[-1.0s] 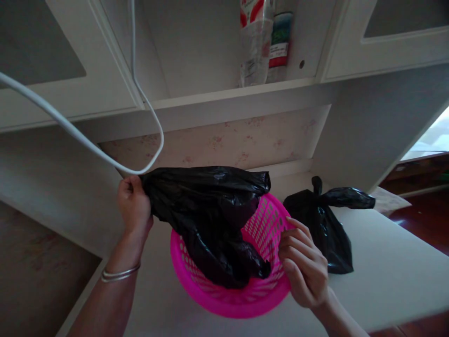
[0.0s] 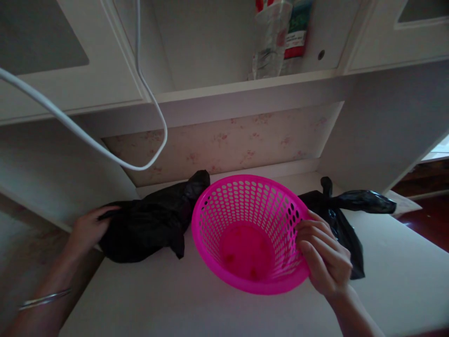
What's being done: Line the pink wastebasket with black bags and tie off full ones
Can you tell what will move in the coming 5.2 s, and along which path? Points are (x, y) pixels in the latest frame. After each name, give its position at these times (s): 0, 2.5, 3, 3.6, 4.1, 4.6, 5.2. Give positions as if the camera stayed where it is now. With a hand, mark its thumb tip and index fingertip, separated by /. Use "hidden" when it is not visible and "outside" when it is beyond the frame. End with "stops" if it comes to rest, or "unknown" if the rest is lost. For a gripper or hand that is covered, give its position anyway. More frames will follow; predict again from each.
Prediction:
empty black plastic bag: (151, 223) (142, 242) stops
black bag filled with trash: (335, 229) (337, 191) (304, 196) (252, 203) (246, 232) (247, 237) (243, 239)
left hand: (112, 210)/(115, 211) (196, 281)/(198, 275) (197, 283)/(199, 277) (197, 282)/(199, 277) (225, 266)/(235, 262) (233, 221)/(239, 214) (225, 216)/(230, 223)
right hand: (301, 244)/(297, 252) (350, 166)/(348, 166) unknown

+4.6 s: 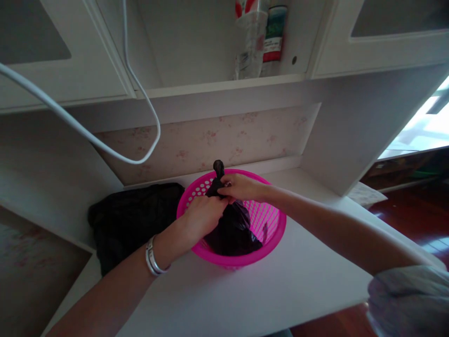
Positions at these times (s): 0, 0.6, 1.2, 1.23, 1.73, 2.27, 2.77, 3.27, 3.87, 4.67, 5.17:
black bag filled with trash: (232, 227) (228, 228) (226, 224) (226, 224) (227, 213) (231, 224) (232, 212) (229, 248) (234, 232) hidden hidden
left hand: (219, 213)/(225, 206) (212, 208)/(217, 214) (202, 205)/(206, 198) (206, 209)/(209, 200) (166, 184)/(168, 184) (224, 216)/(231, 202) (188, 204)/(185, 205) outside (183, 227)/(172, 218) unknown
right hand: (219, 191)/(218, 191) (224, 216)/(227, 216) (235, 213)/(228, 200) (233, 213)/(227, 202) (268, 184)/(260, 180) (242, 210)/(230, 212) (292, 189)/(276, 196) (318, 244)/(300, 248) (287, 203)/(286, 190) unknown

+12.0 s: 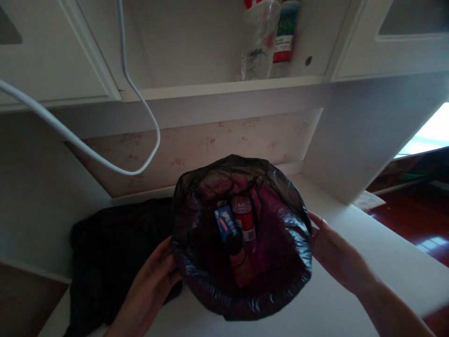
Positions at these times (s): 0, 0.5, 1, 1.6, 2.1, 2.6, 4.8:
black bag filled with trash: (241, 239) (251, 248) (234, 239) (225, 237) (238, 233) (233, 231) (239, 253)
left hand: (171, 251)/(175, 237) (186, 278)/(184, 256) (190, 283)/(182, 270) (199, 303)/(215, 305) (152, 246)/(156, 239) (164, 233)/(174, 224) (111, 286)/(116, 225)
right hand: (314, 219)/(296, 208) (340, 287)/(328, 275) (280, 241)/(273, 241) (268, 208)/(257, 207) (290, 177)/(289, 174) (270, 192)/(261, 182) (314, 210)/(297, 176)

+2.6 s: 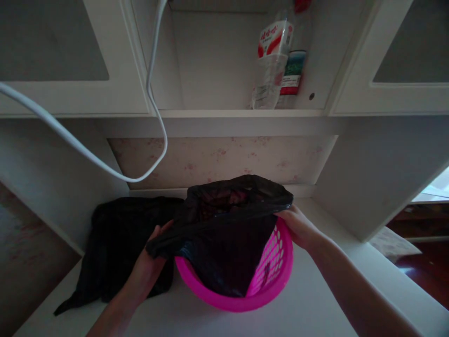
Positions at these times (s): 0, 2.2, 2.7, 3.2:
black bag filled with trash: (224, 234) (223, 250) (224, 241) (225, 248)
left hand: (166, 221)/(176, 218) (122, 247)/(133, 206) (121, 206)/(142, 207) (168, 222)/(163, 211)
right hand: (264, 205)/(259, 196) (300, 228)/(292, 195) (321, 191)/(322, 193) (253, 222)/(256, 202)

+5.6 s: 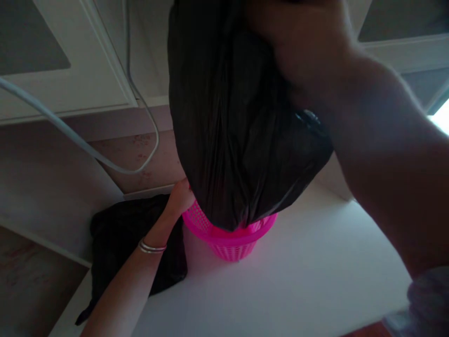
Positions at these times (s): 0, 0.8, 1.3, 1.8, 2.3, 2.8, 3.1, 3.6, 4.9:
black bag filled with trash: (235, 122) (234, 218) (233, 285) (227, 274) (225, 273) (231, 264) (231, 270) (231, 272) (245, 287)

